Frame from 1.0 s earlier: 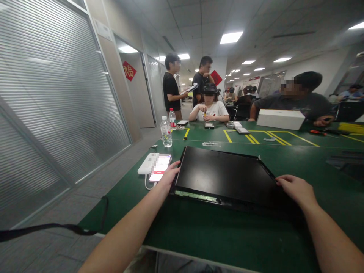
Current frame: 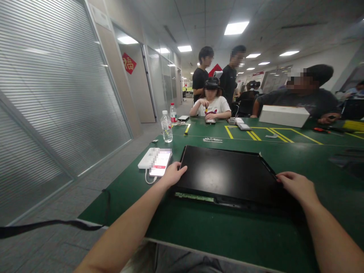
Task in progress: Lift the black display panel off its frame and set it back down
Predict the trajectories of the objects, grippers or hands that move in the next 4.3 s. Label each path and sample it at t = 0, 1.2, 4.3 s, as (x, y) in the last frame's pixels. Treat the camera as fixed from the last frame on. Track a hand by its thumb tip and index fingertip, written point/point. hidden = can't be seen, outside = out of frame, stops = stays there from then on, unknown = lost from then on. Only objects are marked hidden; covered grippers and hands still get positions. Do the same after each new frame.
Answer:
black display panel: (229, 174) (226, 173) (313, 163)
left hand: (186, 166)/(185, 167) (189, 168)/(185, 167) (197, 186)/(198, 176)
right hand: (279, 176)/(276, 179) (278, 176)/(276, 178) (335, 177)/(347, 180)

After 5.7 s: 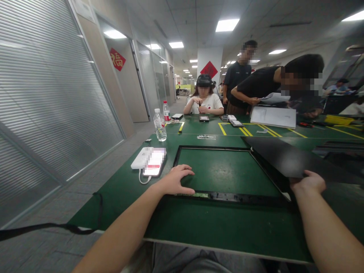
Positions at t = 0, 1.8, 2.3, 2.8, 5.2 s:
black display panel: hidden (268, 150) (238, 154) (217, 158) (221, 164)
left hand: (194, 195)/(196, 176) (189, 167)/(188, 162) (174, 152)/(180, 154) (166, 153)/(167, 151) (178, 163)/(180, 157)

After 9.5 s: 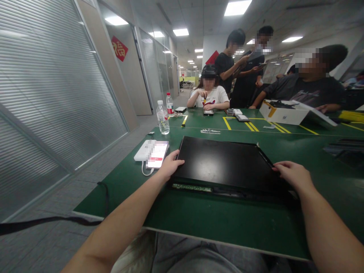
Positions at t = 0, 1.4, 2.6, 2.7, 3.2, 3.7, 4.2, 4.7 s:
left hand: (184, 162)/(185, 151) (184, 167)/(183, 160) (184, 167)/(183, 159) (184, 167)/(183, 158) (184, 164)/(185, 155) (184, 166)/(184, 157) (185, 168)/(183, 156) (187, 180)/(193, 167)

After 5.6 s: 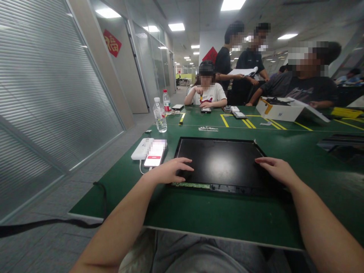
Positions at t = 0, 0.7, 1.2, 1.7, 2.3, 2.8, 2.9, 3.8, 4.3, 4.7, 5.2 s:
left hand: (183, 181)/(194, 171) (183, 180)/(195, 172) (182, 167)/(182, 156) (175, 163)/(181, 159) (171, 161)/(181, 156) (179, 155)/(176, 148) (177, 154)/(174, 148) (180, 152)/(176, 147) (182, 152)/(182, 150) (177, 159)/(183, 150) unknown
right hand: (259, 163)/(255, 162) (260, 162)/(256, 161) (268, 161)/(266, 160) (267, 164)/(265, 164) (265, 165)/(264, 163) stops

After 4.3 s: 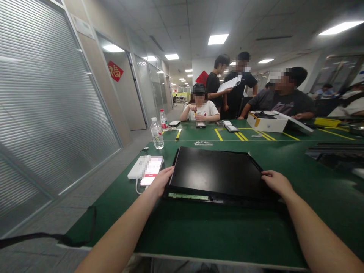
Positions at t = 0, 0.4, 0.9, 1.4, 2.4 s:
black display panel: (216, 171) (216, 171) (217, 172) (217, 168) (221, 162)
left hand: (178, 168)/(179, 166) (174, 176)/(180, 167) unknown
right hand: (261, 176)/(259, 175) (261, 176)/(260, 175) (260, 176)/(259, 175) (262, 174)/(261, 172) (269, 167)/(266, 160)

